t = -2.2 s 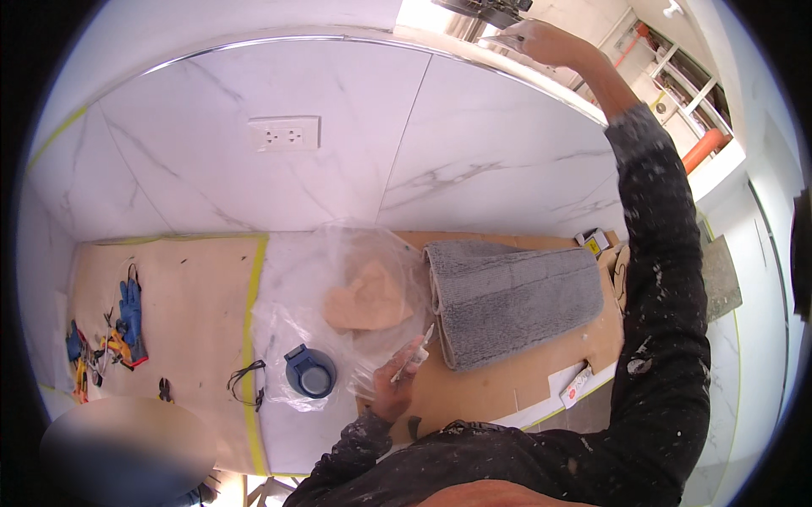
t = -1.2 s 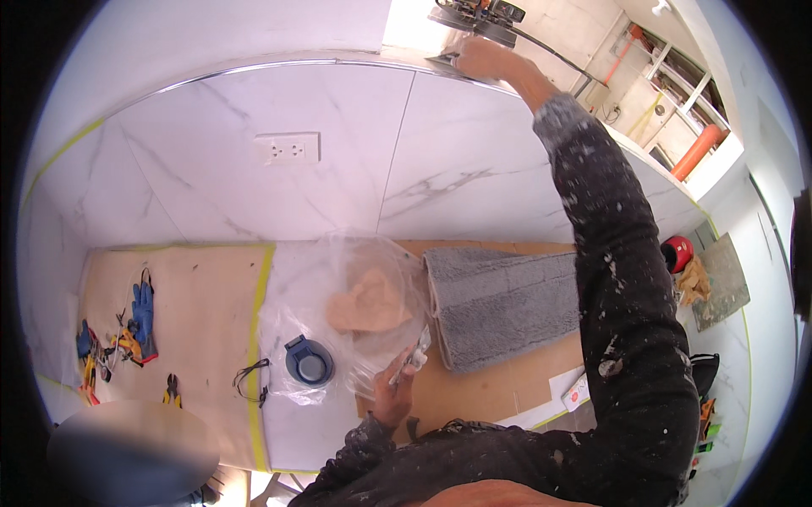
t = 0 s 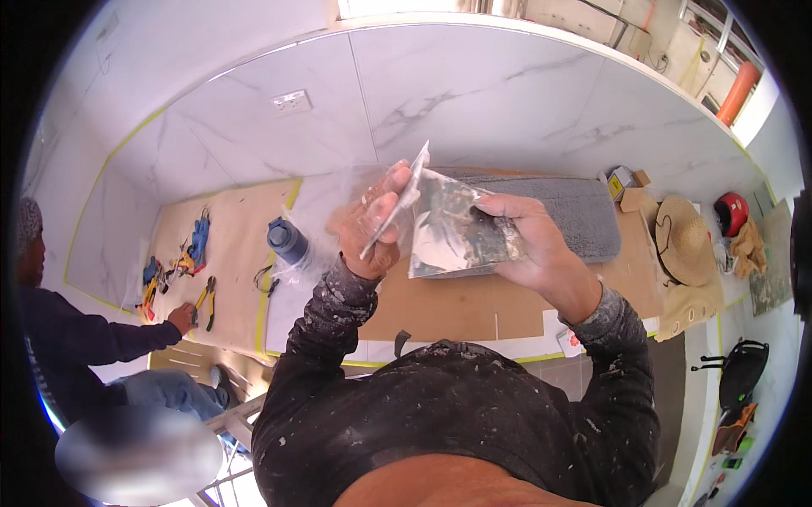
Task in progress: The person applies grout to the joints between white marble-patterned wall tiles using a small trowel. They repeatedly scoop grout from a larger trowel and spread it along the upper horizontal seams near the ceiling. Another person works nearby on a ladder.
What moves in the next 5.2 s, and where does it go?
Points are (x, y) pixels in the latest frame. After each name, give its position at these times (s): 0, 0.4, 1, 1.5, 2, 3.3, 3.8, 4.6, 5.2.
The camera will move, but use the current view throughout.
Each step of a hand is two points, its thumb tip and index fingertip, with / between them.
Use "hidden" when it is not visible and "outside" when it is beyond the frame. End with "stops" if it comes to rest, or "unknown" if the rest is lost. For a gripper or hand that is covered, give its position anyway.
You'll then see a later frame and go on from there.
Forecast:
putty-smeared metal scraper blade: (459, 228) (504, 84) (411, 9) (411, 8) (414, 0) outside (471, 15) outside (354, 19)
metal scraper blade with putty lump: (400, 203) (396, 193) (379, 230) (381, 232) (386, 232) (387, 237) (386, 233) (388, 233) (376, 236)
left hand: (388, 223)/(389, 179) (388, 212)/(393, 189) (377, 237)/(381, 222) (379, 239)/(384, 224) (383, 239)/(389, 224) (387, 241)/(392, 225) (384, 239)/(390, 224) (388, 236)/(394, 224) (373, 242)/(378, 228)
right hand: (491, 199)/(471, 203) (522, 96)/(514, 70) (428, 6)/(417, 2) (424, 7)/(417, 3) outside outside (484, 14)/(471, 11) outside (373, 13)/(368, 14)

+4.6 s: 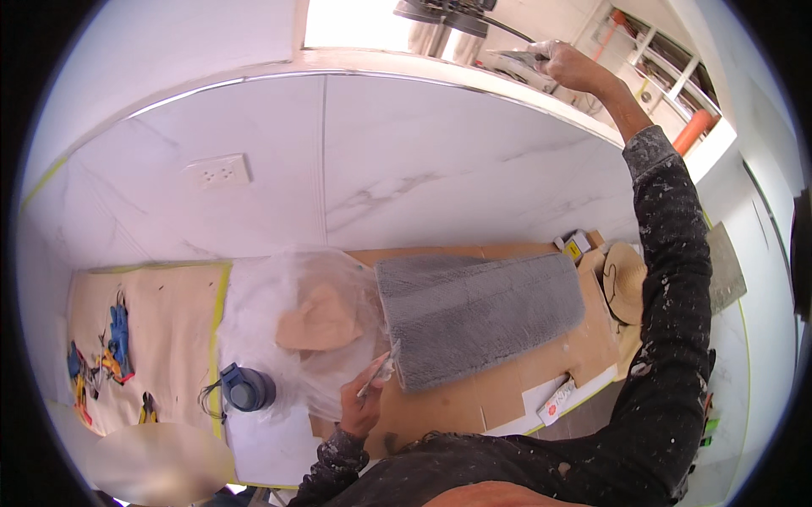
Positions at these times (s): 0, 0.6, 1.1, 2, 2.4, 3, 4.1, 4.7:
putty-smeared metal scraper blade: (523, 57) (330, 58) (331, 36) (500, 438) (562, 379) (587, 417) (527, 90) (511, 87)
metal scraper blade with putty lump: (378, 373) (364, 378) (366, 380) (435, 418) (460, 491) (446, 449) (374, 400) (382, 395)
left hand: (380, 378)/(381, 359) (363, 386)/(364, 367) (367, 387)/(368, 367) (418, 426)/(434, 401) (471, 493)/outside (416, 469)/(442, 457) (367, 411)/(365, 400) (373, 409)/(373, 408)
right hand: (530, 65)/(512, 52) (363, 55)/(350, 53) (348, 32)/(347, 32) (527, 432)/(506, 461) (575, 378)/(562, 374) (612, 404)/(618, 377) (550, 93)/(529, 80) (519, 90)/(511, 78)

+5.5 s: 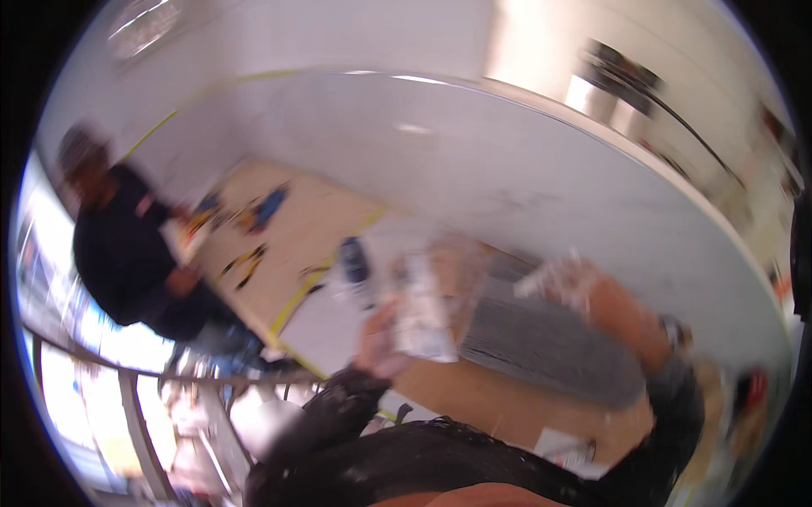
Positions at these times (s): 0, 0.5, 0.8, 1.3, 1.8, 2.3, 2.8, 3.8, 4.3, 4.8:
putty-smeared metal scraper blade: (548, 281) (636, 137) (636, 151) (612, 134) (500, 367) (496, 368) (553, 403) (646, 406) (598, 386) (588, 407)
metal scraper blade with putty lump: (422, 311) (413, 311) (413, 318) (409, 327) (385, 312) (375, 311) (455, 368) (546, 405) (475, 329) (521, 341)
left hand: (389, 301)/(414, 294) (393, 298)/(408, 291) (392, 306)/(407, 299) (386, 320)/(405, 314) (356, 310)/(381, 298) (355, 321)/(377, 304) (441, 393)/(447, 352) (512, 421)/(547, 400) (452, 341)/(462, 317) (498, 369)/(501, 331)
right hand: (566, 294)/(537, 285) (651, 145)/(645, 137) (645, 160)/(637, 149) (621, 137)/(624, 129) (523, 357)/(515, 350) (515, 374)/(508, 368) (575, 403)/(567, 395) (659, 404)/(653, 392) (623, 393)/(619, 380) (621, 406)/(609, 396)

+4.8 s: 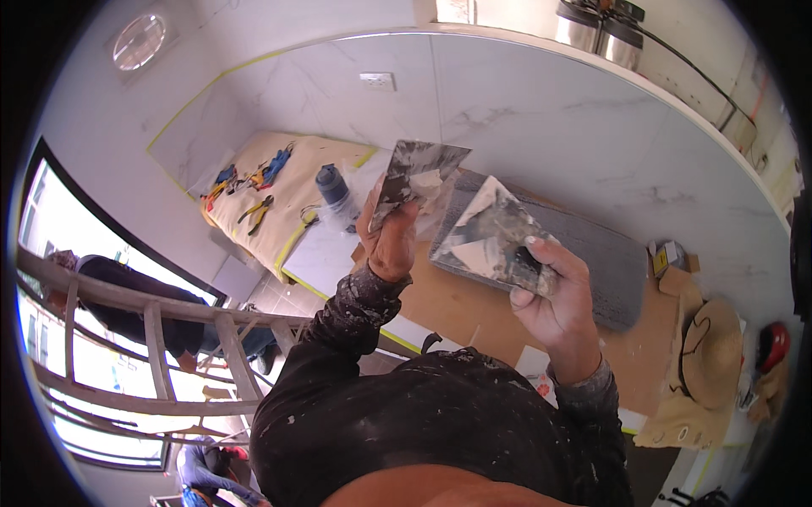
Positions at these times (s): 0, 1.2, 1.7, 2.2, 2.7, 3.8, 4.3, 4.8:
putty-smeared metal scraper blade: (495, 241) (624, 59) (631, 63) (664, 82) (616, 60) (653, 64) (635, 74) (648, 68)
metal scraper blade with putty lump: (416, 180) (412, 259) (419, 259) stops
left hand: (402, 208)/(391, 168) (403, 268)/(406, 254) (405, 270)/(410, 260) (410, 270)/(415, 256) (405, 278)/(407, 262) (410, 274)/(415, 261) (407, 275)/(410, 259) (405, 278)/(408, 263)
right hand: (537, 242)/(520, 231) (640, 65)/(632, 62) (648, 68)/(641, 62) (670, 87)/(660, 77) (627, 67)/(626, 63) (657, 69)/(653, 60) (648, 83)/(646, 78) (659, 76)/(655, 69)

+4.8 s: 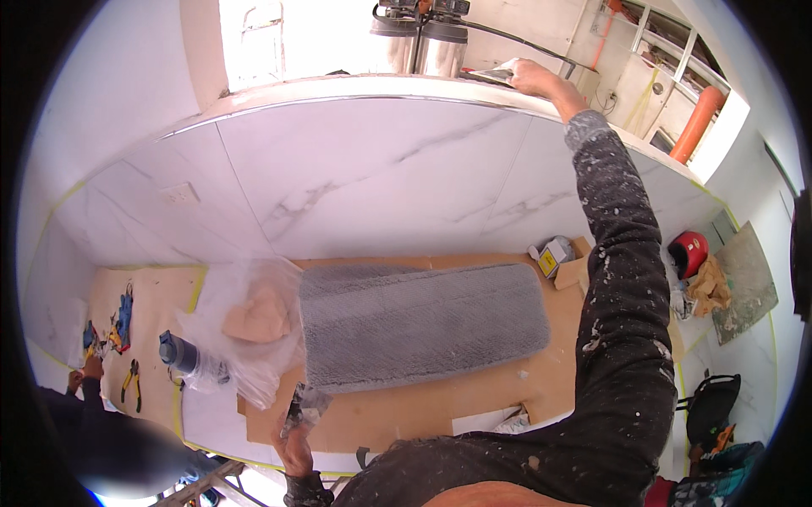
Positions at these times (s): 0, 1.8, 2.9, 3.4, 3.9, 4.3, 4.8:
putty-smeared metal scraper blade: (494, 74) (541, 144) (480, 423) (538, 470) (586, 95) (525, 86) (547, 88)
metal scraper blade with putty lump: (306, 408) (314, 406) outside (453, 495) (403, 456) (397, 456) (398, 442)
left hand: (302, 431)/(294, 412) (305, 429)/(305, 420) outside (433, 506)/outside (405, 471)/(391, 457) (404, 468)/(385, 455) (401, 457)/(388, 445)
right hand: (509, 80)/(502, 72) (560, 147)/(537, 134) (493, 436)/(474, 425) (574, 440)/(546, 444) (598, 103)/(589, 90) (545, 90)/(533, 86) (568, 95)/(552, 85)

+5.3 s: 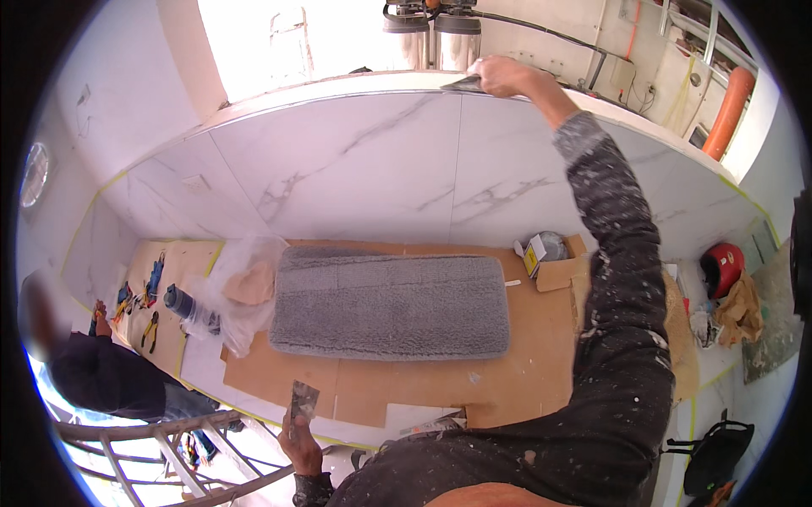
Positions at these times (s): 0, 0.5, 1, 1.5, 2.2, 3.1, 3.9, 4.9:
putty-smeared metal scraper blade: (464, 84) (500, 68) (542, 73) (529, 90) (543, 92) (576, 107) (483, 458) (608, 83)
metal scraper blade with putty lump: (303, 403) (307, 398) (316, 394) (314, 399) (325, 401) (327, 414) (403, 450) (431, 410)
left hand: (298, 416)/(297, 404) (301, 410)/(302, 399) (310, 407)/(310, 395) (308, 409)/(307, 398) (318, 411)/(316, 400) (320, 426)/(312, 414) (363, 449)/(383, 430) (431, 423)/(418, 410)
right hand: (489, 79)/(479, 72) (524, 70)/(510, 62) (562, 82)/(549, 71) (554, 90)/(542, 84) (567, 93)/(562, 88) (593, 110)/(579, 101) (499, 469)/(474, 455) (625, 92)/(620, 87)

